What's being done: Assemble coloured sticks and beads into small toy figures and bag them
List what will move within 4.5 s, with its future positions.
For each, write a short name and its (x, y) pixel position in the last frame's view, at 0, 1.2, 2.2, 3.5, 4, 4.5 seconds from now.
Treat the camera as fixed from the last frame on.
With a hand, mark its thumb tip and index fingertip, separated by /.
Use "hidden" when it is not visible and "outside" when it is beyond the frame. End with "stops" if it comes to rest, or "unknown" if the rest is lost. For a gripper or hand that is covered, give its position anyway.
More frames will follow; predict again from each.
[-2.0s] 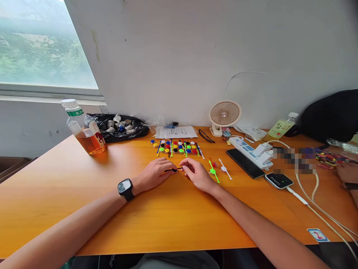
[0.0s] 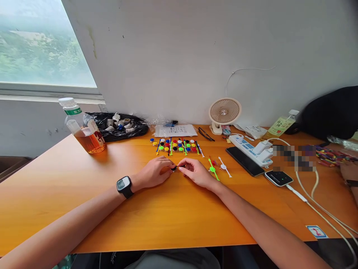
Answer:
black stick with bead: (174, 168) (174, 167) (173, 166) hidden hidden (213, 167)
yellow stick with bead: hidden hidden hidden (164, 161) (173, 170) (175, 168)
left hand: (171, 170)/(176, 169) (157, 153)/(158, 145) (158, 154)/(161, 151) (165, 163)/(165, 163) (173, 175)/(176, 167) (173, 173)/(177, 166)
right hand: (178, 168)/(177, 167) (183, 160)/(185, 166) (176, 179)/(172, 172) (185, 169)/(189, 171) (195, 163)/(195, 164) (183, 172)/(181, 173)

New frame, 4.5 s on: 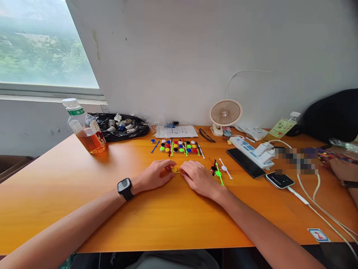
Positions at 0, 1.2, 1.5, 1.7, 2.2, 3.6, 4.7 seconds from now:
blue stick: (155, 147) (155, 147) (155, 147) (155, 147) (155, 147) (156, 147) (146, 143)
left hand: (173, 175)/(177, 167) (174, 173)/(182, 170) (174, 173)/(181, 169) (174, 173)/(180, 170) (174, 174)/(178, 171) (151, 152)/(149, 154) (145, 145)/(146, 144)
right hand: (183, 173)/(181, 175) (184, 167)/(179, 171) (184, 167)/(179, 171) (184, 168)/(180, 171) (183, 168)/(179, 170) (184, 164)/(185, 168) (183, 165)/(184, 170)

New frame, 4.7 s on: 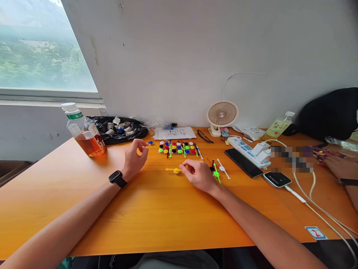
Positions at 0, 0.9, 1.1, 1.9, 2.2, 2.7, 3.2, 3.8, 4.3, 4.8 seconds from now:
yellow stick with bead: (176, 170) (175, 170) (177, 171) hidden hidden hidden hidden hidden hidden (210, 174)
blue stick: (144, 145) (145, 148) (146, 148) (146, 144) (147, 142) (148, 143) (147, 143) (148, 146) (150, 156) (170, 171)
blue bead: (150, 143) (150, 143) (150, 143) (150, 143) (150, 143) (150, 143) (150, 142) (153, 145) (154, 159) (177, 173)
left hand: (144, 147)/(145, 146) (148, 147)/(147, 147) (149, 148)/(151, 146) (146, 147)/(149, 143) (145, 146)/(149, 144) (144, 150)/(150, 147) (143, 150)/(149, 146) (142, 153)/(149, 150) (142, 152)/(147, 155) (164, 171)/(170, 173)
right hand: (181, 166)/(183, 171) (179, 172)/(178, 172) (177, 175)/(175, 174) (185, 169)/(194, 174) (181, 172)/(190, 176) (179, 174)/(189, 179) (179, 175)/(189, 180) (179, 175)/(190, 180) (179, 176)/(190, 181) (178, 176)/(179, 176)

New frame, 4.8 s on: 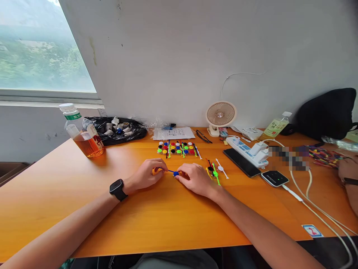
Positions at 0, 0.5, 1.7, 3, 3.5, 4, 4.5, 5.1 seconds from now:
black stick with bead: (210, 168) (210, 168) (210, 168) hidden hidden (184, 202) (160, 191) (166, 172)
yellow stick with bead: (210, 173) (210, 173) (210, 173) hidden (223, 181) (202, 224) (189, 195) (177, 169)
blue stick: (169, 171) (169, 167) (173, 172) (179, 180) (179, 180) (179, 180) (182, 182) (184, 170)
blue bead: (176, 173) (175, 173) (173, 173) (179, 180) (179, 180) (179, 180) (181, 179) (184, 170)
green stick with bead: (215, 173) (215, 173) (215, 173) hidden (227, 185) (203, 187) (174, 189) (173, 172)
white stick with bead: (220, 168) (220, 168) (220, 168) (220, 168) (206, 172) (190, 176) (173, 180) (174, 168)
red stick with bead: (210, 164) (210, 164) (210, 164) hidden (217, 170) (186, 201) hidden hidden
left hand: (163, 171)/(169, 173) (169, 168)/(171, 168) (170, 176)/(174, 176) (169, 171)/(174, 161) (168, 169)/(173, 161) (167, 168)/(174, 162) (171, 197)/(176, 160) (173, 177)/(174, 165)
right hand: (177, 176)/(178, 176) (177, 169)/(176, 160) (179, 169)/(177, 171) (186, 159)/(188, 159) (218, 184)/(215, 174) (199, 229)/(185, 209) (175, 197)/(169, 175) (181, 172)/(178, 169)

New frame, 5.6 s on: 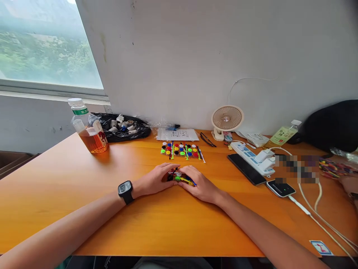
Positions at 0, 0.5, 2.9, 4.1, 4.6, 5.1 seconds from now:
yellow stick with bead: (186, 180) (178, 176) (192, 185) stops
small clear plastic bag: hidden hidden hidden (142, 107) (163, 111) (172, 133)
left hand: (178, 184)/(182, 167) (180, 185)/(183, 168) (171, 157)/(177, 140) (148, 113)/(146, 112) (157, 113)/(155, 112) (165, 131)/(163, 131)
right hand: (180, 184)/(177, 173) (182, 183)/(178, 166) (187, 176)/(184, 159) (194, 171)/(184, 170) unknown

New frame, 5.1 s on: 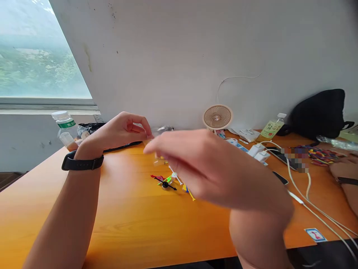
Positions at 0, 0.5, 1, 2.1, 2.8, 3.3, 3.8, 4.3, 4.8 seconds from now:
small clear plastic bag: (159, 138) (163, 150) (168, 150) (168, 142) (163, 146) (167, 148) (167, 147) (167, 145) (164, 146)
left hand: (152, 137)/(150, 138) (158, 149)/(161, 142) (164, 149)/(163, 150) (164, 150)/(173, 137) (172, 155)/(181, 143) (173, 154)/(181, 149) (169, 155)/(178, 147) (166, 152)/(172, 149) (161, 151)/(167, 142)
right hand: (164, 141)/(154, 146) (170, 148)/(173, 150) (170, 144)/(169, 141) (169, 139)/(176, 136) (172, 172)/(161, 162) (175, 177)/(159, 165) (172, 171)/(159, 162) (174, 169)/(162, 163) (176, 151)/(170, 150)

